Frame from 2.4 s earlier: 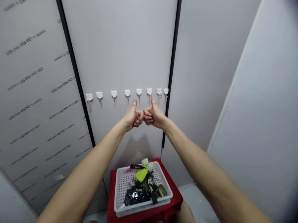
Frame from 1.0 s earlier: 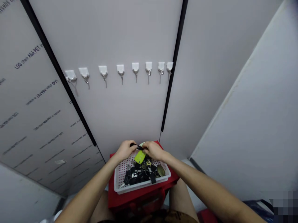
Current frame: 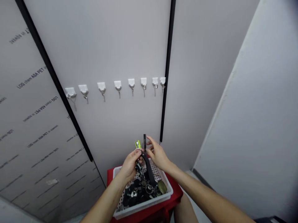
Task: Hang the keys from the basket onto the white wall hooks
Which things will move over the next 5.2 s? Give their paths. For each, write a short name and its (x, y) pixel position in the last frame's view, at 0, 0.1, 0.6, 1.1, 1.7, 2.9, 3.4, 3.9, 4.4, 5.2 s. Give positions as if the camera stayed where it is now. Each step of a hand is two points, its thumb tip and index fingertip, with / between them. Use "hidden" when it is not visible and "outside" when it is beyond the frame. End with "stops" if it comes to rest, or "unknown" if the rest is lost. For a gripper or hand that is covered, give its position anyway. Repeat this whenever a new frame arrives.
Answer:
keychain with lime tag and black strap: (142, 155) (140, 156) (143, 143) (153, 135) (155, 124) (71, 138) (82, 140) (83, 137) (86, 138) (86, 138)
keys with silver clip: hidden hidden hidden hidden hidden hidden hidden hidden (139, 181) (131, 161)
left hand: (143, 152)/(144, 151) (140, 147)/(141, 148) (140, 131)/(142, 134) (150, 136)/(148, 142) (154, 114)/(153, 108) (72, 121)/(73, 117) (82, 125)/(82, 123) (81, 143)/(74, 135) (130, 185)/(133, 178) (120, 159)/(124, 159)
right hand: (148, 150)/(146, 139) (149, 156)/(144, 143) (152, 144)/(145, 134) (154, 114)/(151, 117) (149, 97)/(147, 98) (57, 107)/(61, 109) (70, 112)/(74, 114) (118, 150)/(119, 151) (144, 171)/(142, 171) (129, 156)/(129, 158)

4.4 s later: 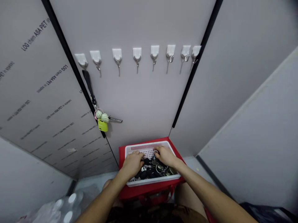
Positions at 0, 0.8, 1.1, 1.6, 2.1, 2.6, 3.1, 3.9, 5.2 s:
keys with silver clip: (149, 160) (144, 143) (130, 139) (105, 87) (104, 90) stops
small set of black-headed keys: hidden hidden hidden hidden hidden hidden (145, 159) (138, 148) (123, 110)
left hand: (143, 163)/(145, 157) (135, 139)/(139, 140) (129, 126)/(131, 129) (94, 84)/(95, 73) (123, 143)/(127, 137) (134, 167)/(138, 165) (134, 163)/(134, 164) (136, 150)/(134, 150) (117, 106)/(123, 107)
right hand: (156, 153)/(153, 152) (145, 137)/(144, 139) (131, 130)/(129, 134) (96, 71)/(96, 76) (129, 134)/(126, 133) (148, 159)/(144, 154) (151, 160)/(149, 159) (141, 150)/(136, 147) (122, 106)/(122, 105)

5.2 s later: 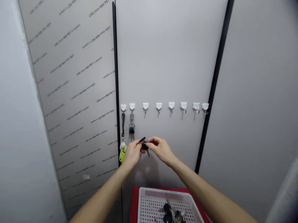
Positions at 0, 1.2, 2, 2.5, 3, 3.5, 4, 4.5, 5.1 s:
small set of black-headed keys: (144, 146) (145, 120) stops
bunch of black keys on rings: hidden (166, 210) (173, 205) (158, 142) (158, 124) stops
keys with oval brass fob: outside outside outside outside outside outside outside (180, 215) (178, 189)
left hand: (142, 143)/(146, 143) (151, 168)/(152, 169) (159, 199)/(163, 188) (162, 139)/(162, 139) (159, 127)/(160, 126) outside/(172, 214) outside (175, 207)/(177, 201) (168, 179)/(170, 179)
right hand: (147, 144)/(147, 143) (157, 154)/(154, 153) (173, 192)/(172, 198) (161, 132)/(159, 134) (162, 115)/(159, 114) (186, 217)/(177, 210) outside (178, 202)/(177, 203) (178, 178)/(179, 181)

